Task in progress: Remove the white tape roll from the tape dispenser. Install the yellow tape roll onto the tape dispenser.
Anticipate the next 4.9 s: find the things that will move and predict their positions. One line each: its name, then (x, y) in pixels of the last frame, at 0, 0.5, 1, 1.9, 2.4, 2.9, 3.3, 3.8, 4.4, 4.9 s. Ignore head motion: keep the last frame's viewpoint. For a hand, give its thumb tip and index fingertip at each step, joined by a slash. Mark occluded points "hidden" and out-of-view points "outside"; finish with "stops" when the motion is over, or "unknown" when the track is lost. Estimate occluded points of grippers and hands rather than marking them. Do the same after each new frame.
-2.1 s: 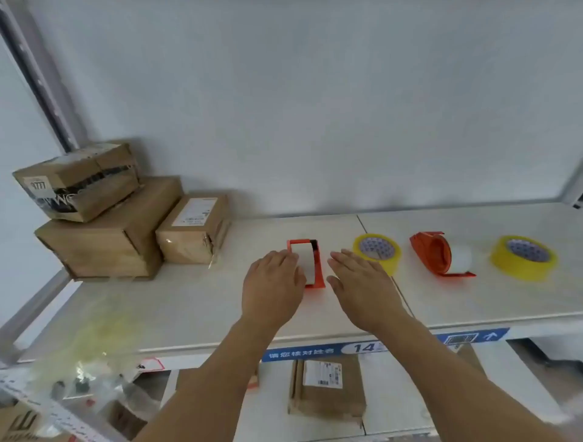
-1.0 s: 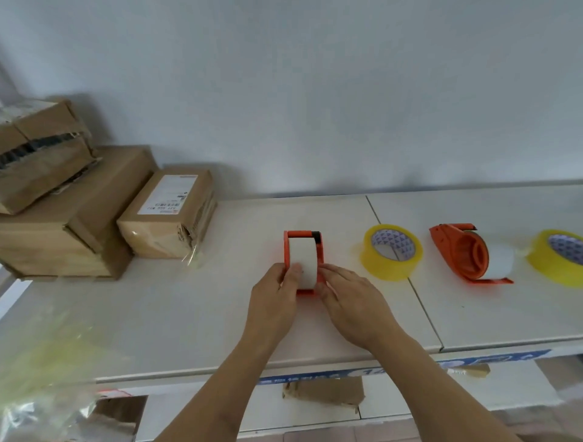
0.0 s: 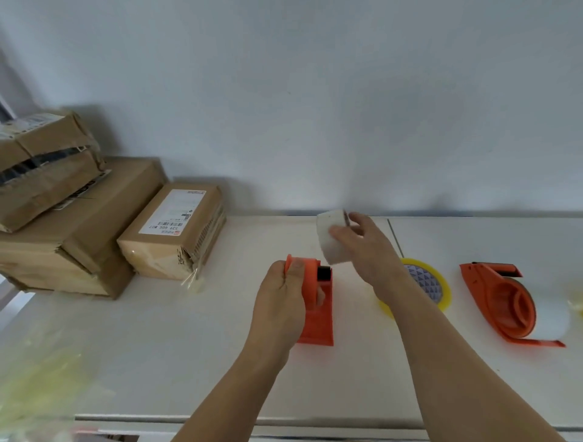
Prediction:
orange tape dispenser: (314, 299) (312, 295) (318, 298) (326, 317) (333, 315) (328, 312) (329, 312) (330, 313) (337, 318) (341, 321)
yellow tape roll: (419, 287) (419, 287) (412, 286) (323, 296) (331, 307) (325, 314) (325, 318) (327, 320) (332, 325) (331, 329)
left hand: (292, 257)/(308, 275) (293, 256)/(308, 274) (294, 255)/(312, 279) (298, 262)/(313, 267) (350, 300)/(335, 283) (334, 293)/(329, 298) (326, 291)/(324, 292) (326, 288)/(321, 291) (328, 294)/(334, 304) (333, 307)/(334, 307)
right hand: (335, 225)/(339, 218) (311, 226)/(336, 212) (385, 307)/(389, 281) (335, 293)/(330, 267) (331, 281)/(335, 258) (352, 240)/(337, 252) (379, 224)/(353, 243) (344, 259)/(332, 267) (357, 280)/(347, 290) (348, 255)/(349, 266)

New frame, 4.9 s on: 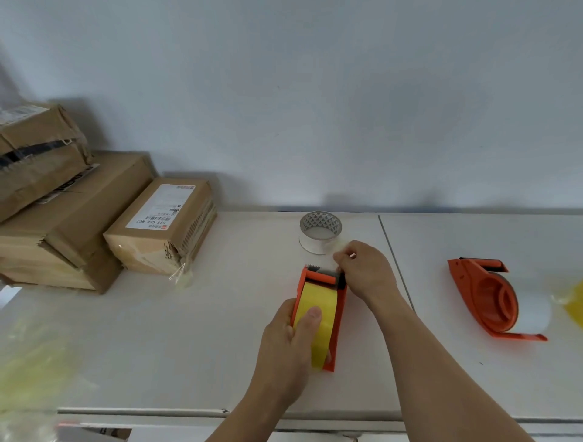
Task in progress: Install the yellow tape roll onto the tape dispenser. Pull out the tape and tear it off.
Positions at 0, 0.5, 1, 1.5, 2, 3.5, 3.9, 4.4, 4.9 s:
orange tape dispenser: (324, 314) (324, 318) (324, 319) (323, 312) (314, 280) (317, 263) (321, 254) (277, 276) (266, 293)
yellow tape roll: (315, 323) (316, 328) (313, 327) (300, 326) (286, 298) (293, 286) (306, 283) (299, 307) (302, 313)
left hand: (316, 301)/(319, 301) (324, 299)/(329, 309) (329, 301)/(328, 313) (310, 315)/(312, 308) (291, 294)/(305, 284) (277, 265)/(305, 272) (259, 263)/(289, 280) (231, 292)/(233, 297) (228, 320)/(226, 322)
right hand: (336, 251)/(337, 261) (340, 245)/(338, 254) (350, 237)/(348, 248) (347, 256)/(353, 248) (338, 264)/(316, 274) (342, 264)/(306, 258) (336, 261)/(322, 251) (269, 284)/(268, 226) (251, 298)/(262, 270)

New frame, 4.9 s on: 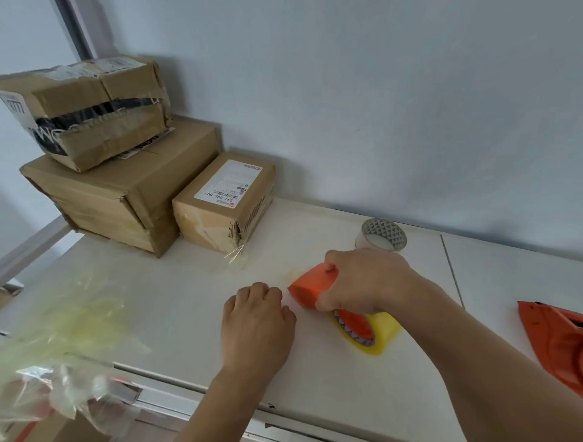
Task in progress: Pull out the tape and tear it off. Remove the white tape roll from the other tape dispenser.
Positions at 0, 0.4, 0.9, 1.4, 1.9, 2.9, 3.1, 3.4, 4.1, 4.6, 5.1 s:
orange tape dispenser: (330, 296) (328, 297) (339, 313) (378, 354) (388, 358) (423, 352) stops
yellow tape roll: (366, 326) (367, 328) (381, 343) (426, 394) (429, 395) (462, 397) stops
orange tape dispenser: (556, 342) (556, 342) (556, 342) (556, 342) (556, 342) outside (582, 359) (582, 358) outside outside outside
left hand: (280, 313)/(276, 314) (276, 319)/(274, 319) (288, 339)/(281, 339) (304, 336)/(294, 329) (344, 309)/(330, 303) outside outside outside outside outside outside
right hand: (318, 299)/(326, 271) (313, 301)/(323, 278) (330, 320)/(334, 290) (370, 367)/(374, 331) (393, 312)/(380, 308) outside outside outside outside outside (553, 291)/(572, 261)

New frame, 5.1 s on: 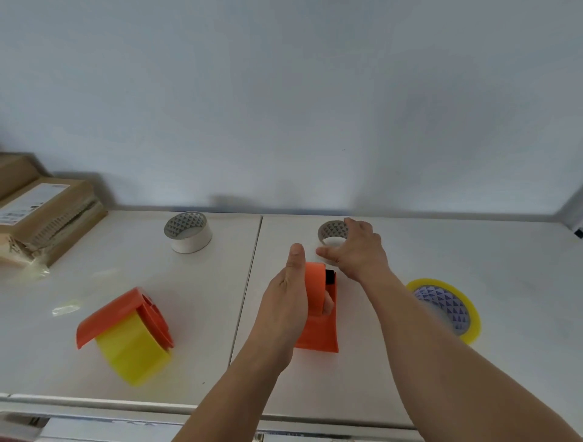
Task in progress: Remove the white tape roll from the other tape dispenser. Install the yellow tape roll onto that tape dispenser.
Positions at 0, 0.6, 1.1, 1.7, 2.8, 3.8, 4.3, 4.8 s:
orange tape dispenser: (318, 307) (320, 305) (321, 302) (322, 330) (325, 321) stops
yellow tape roll: (444, 312) (444, 312) (424, 305) (328, 295) (324, 323) (322, 329) (318, 328) (316, 331)
left hand: (291, 245)/(327, 297) (291, 250)/(323, 297) (289, 248)/(327, 295) (298, 258)/(329, 268) (334, 302)/(331, 307) (332, 290)/(331, 306) (326, 307)/(331, 318) (322, 314)/(329, 319)
right hand: (316, 246)/(346, 218) (373, 276)/(395, 267) (397, 304)/(405, 295) (340, 286)/(337, 261) (323, 264)/(316, 279) (341, 269)/(349, 282) (338, 244)/(338, 249) (340, 246)/(342, 262)

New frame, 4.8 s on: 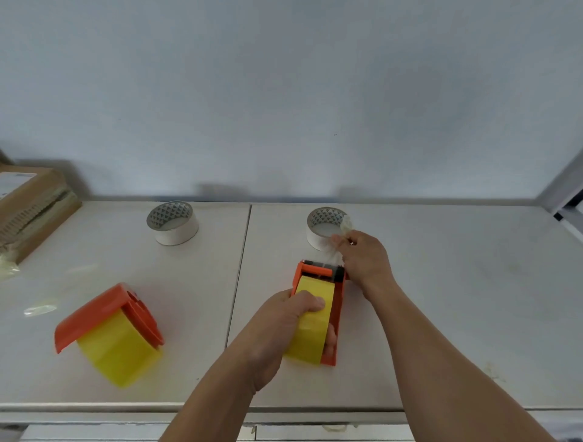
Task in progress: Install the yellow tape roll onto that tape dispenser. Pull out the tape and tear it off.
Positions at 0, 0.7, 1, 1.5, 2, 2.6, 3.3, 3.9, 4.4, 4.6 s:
orange tape dispenser: (322, 309) (320, 311) (322, 300) (325, 274) (325, 259) (318, 246) (296, 284) (295, 287) (299, 291) (298, 292)
yellow tape roll: (311, 320) (301, 325) (298, 316) (296, 295) (297, 281) (327, 282) (330, 304) (329, 304) (336, 314) (335, 312)
left hand: (319, 303)/(326, 308) (321, 319)/(325, 310) (316, 310)/(319, 306) (302, 283)/(310, 296) (300, 264)/(312, 267) (257, 278)/(264, 281) (270, 296)/(274, 297) (259, 311)/(259, 312) (256, 301)/(259, 295) (254, 306)/(257, 299)
right hand: (333, 234)/(336, 250) (336, 234)/(337, 248) (338, 247)/(334, 248) (316, 267)/(293, 269) (350, 267)/(305, 257) (333, 246)/(328, 226) (281, 292)/(288, 263) (275, 290)/(283, 267) (283, 298)/(288, 269) (281, 298)/(288, 269)

